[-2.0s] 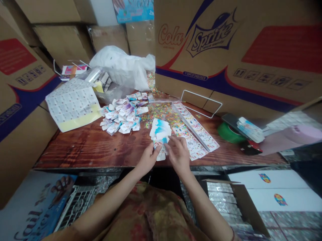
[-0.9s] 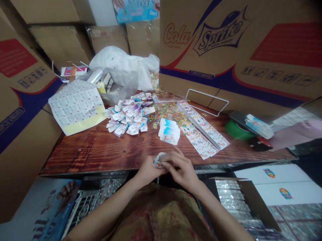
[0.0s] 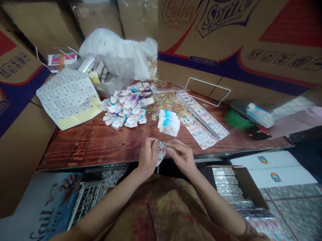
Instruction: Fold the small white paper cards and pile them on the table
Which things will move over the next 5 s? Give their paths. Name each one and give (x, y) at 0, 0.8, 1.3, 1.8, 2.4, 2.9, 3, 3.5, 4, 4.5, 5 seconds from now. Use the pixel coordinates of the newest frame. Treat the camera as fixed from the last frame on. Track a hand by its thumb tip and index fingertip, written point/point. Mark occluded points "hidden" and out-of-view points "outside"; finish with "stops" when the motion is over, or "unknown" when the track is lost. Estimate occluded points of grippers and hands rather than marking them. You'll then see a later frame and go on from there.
small white and blue paper card: (160, 153) (164, 156) (154, 141) hidden hidden hidden hidden hidden hidden hidden hidden
small white and blue paper card: hidden (173, 126) (173, 126) (173, 123) (169, 140) (170, 145) (168, 148) (172, 149) (173, 154) stops
left hand: (155, 142)/(157, 143) (160, 146)/(161, 147) (149, 130)/(149, 130) (143, 111)/(140, 103) (169, 143)/(170, 142) (171, 151)/(171, 150) (172, 155)/(169, 154) (179, 157)/(172, 146) (168, 143)/(171, 143) (164, 143)/(165, 142) (165, 144)/(165, 144)
right hand: (166, 148)/(162, 145) (167, 149)/(166, 146) (166, 140)/(165, 131) (168, 131)/(171, 123) (170, 137)/(172, 129) (169, 146)/(167, 150) (166, 149)/(167, 153) (170, 143)/(171, 141) (176, 145)/(169, 145) (173, 147)/(168, 141) (174, 147)/(166, 145)

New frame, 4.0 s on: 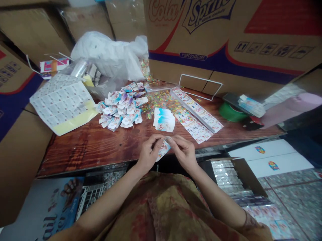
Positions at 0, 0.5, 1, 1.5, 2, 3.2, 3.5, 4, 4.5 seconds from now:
small white and blue paper card: (163, 149) (163, 151) (163, 150) (160, 150) (123, 96) hidden hidden hidden hidden
small white and blue paper card: hidden hidden (167, 122) (167, 122) (167, 119) (161, 138) (160, 141) (165, 143) (164, 147)
left hand: (162, 140)/(165, 140) (158, 140)/(159, 139) (159, 141)/(159, 141) (157, 140)/(157, 141) (128, 97)/(123, 90) (165, 144)/(165, 140) (168, 150)/(162, 152) (176, 153)/(167, 146) (159, 136)/(161, 136)
right hand: (169, 140)/(163, 141) (166, 143)/(161, 138) (167, 143)/(160, 142) (162, 154)/(156, 142) (164, 128)/(166, 122) (166, 138)/(162, 142) (162, 145)/(164, 149) (166, 142)/(168, 140) (170, 139)/(164, 139)

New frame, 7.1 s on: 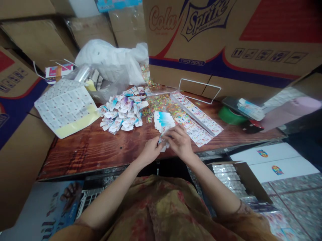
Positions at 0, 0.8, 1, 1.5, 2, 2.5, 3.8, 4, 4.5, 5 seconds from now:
small white and blue paper card: (163, 140) (163, 143) (163, 146) (164, 148) (160, 149) hidden hidden hidden hidden hidden
small white and blue paper card: hidden hidden hidden hidden (167, 126) (167, 125) (163, 143) (161, 140) (160, 144) (160, 144)
left hand: (165, 141)/(166, 141) (174, 152)/(168, 142) (162, 139)/(162, 137) (160, 140)/(160, 140) (158, 140)/(158, 140) (134, 100)/(131, 91) (166, 143)/(167, 145) (165, 146)/(167, 142) (172, 153)/(167, 149) (171, 150)/(162, 138)
right hand: (165, 136)/(163, 138) (166, 140)/(167, 138) (166, 139)/(167, 138) (166, 143)/(165, 140) (167, 145)/(159, 143) (166, 131)/(168, 127) (162, 139)/(161, 134) (162, 140)/(161, 142) (167, 140)/(169, 135) (162, 141)/(162, 139)

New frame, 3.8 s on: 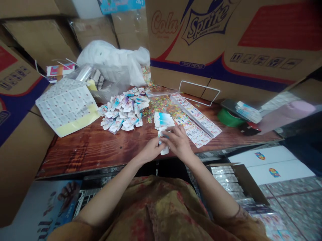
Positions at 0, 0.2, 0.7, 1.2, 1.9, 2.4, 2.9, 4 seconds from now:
small white and blue paper card: (163, 143) (161, 139) (160, 144) (161, 144) (161, 148) (159, 149) (149, 131) hidden
small white and blue paper card: hidden hidden hidden hidden hidden (166, 124) (166, 124) (163, 139)
left hand: (166, 143)/(167, 145) (165, 145)/(167, 142) (172, 153)/(167, 149) (171, 150)/(162, 138) (158, 137)/(158, 138) (158, 137)/(159, 136) (147, 120)/(147, 121) (165, 142)/(165, 145)
right hand: (162, 138)/(161, 134) (162, 140)/(162, 142) (167, 139)/(169, 134) (162, 140)/(162, 139) (163, 141)/(163, 139) (163, 143)/(161, 143) (163, 130)/(163, 123) (162, 136)/(161, 135)

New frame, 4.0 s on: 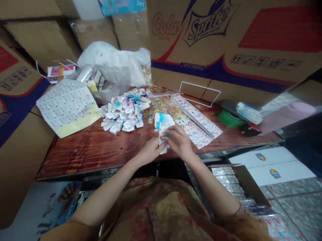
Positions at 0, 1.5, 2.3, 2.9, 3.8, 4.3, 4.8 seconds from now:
small white and blue paper card: (164, 140) (161, 149) (158, 149) hidden hidden hidden hidden
small white and blue paper card: hidden hidden (166, 126) (165, 123) (164, 134) (162, 141) (161, 145)
left hand: (166, 144)/(166, 146) (158, 136)/(158, 138) (157, 138)/(159, 138) (137, 101)/(135, 93) (163, 131)/(156, 130) (164, 140)/(164, 137) (161, 148)/(165, 143)
right hand: (163, 137)/(162, 136) (166, 141)/(162, 142) (164, 144)/(158, 144) (166, 130)/(167, 124) (169, 131)/(170, 132) (166, 138)/(162, 131) (161, 142)/(163, 140)

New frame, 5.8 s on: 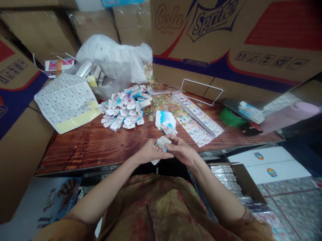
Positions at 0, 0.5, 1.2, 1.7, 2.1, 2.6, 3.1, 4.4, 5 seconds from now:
small white and blue paper card: (170, 129) (170, 129) (170, 129) (170, 129) (170, 129) (170, 129) (170, 129) (167, 130) (162, 141)
left hand: (173, 157)/(167, 152) (164, 150)/(165, 149) (175, 153)/(166, 143) (163, 140)/(165, 143) (161, 139)/(161, 139) (158, 139)/(158, 135) (159, 138)/(159, 136) (167, 132)/(165, 132) (165, 143)/(166, 141)
right hand: (164, 145)/(164, 141) (164, 148)/(163, 137) (167, 143)/(168, 138) (168, 143)/(166, 144) (169, 145)/(162, 142) (165, 145)/(160, 139) (165, 141)/(163, 141) (169, 131)/(172, 125) (162, 137)/(161, 139)

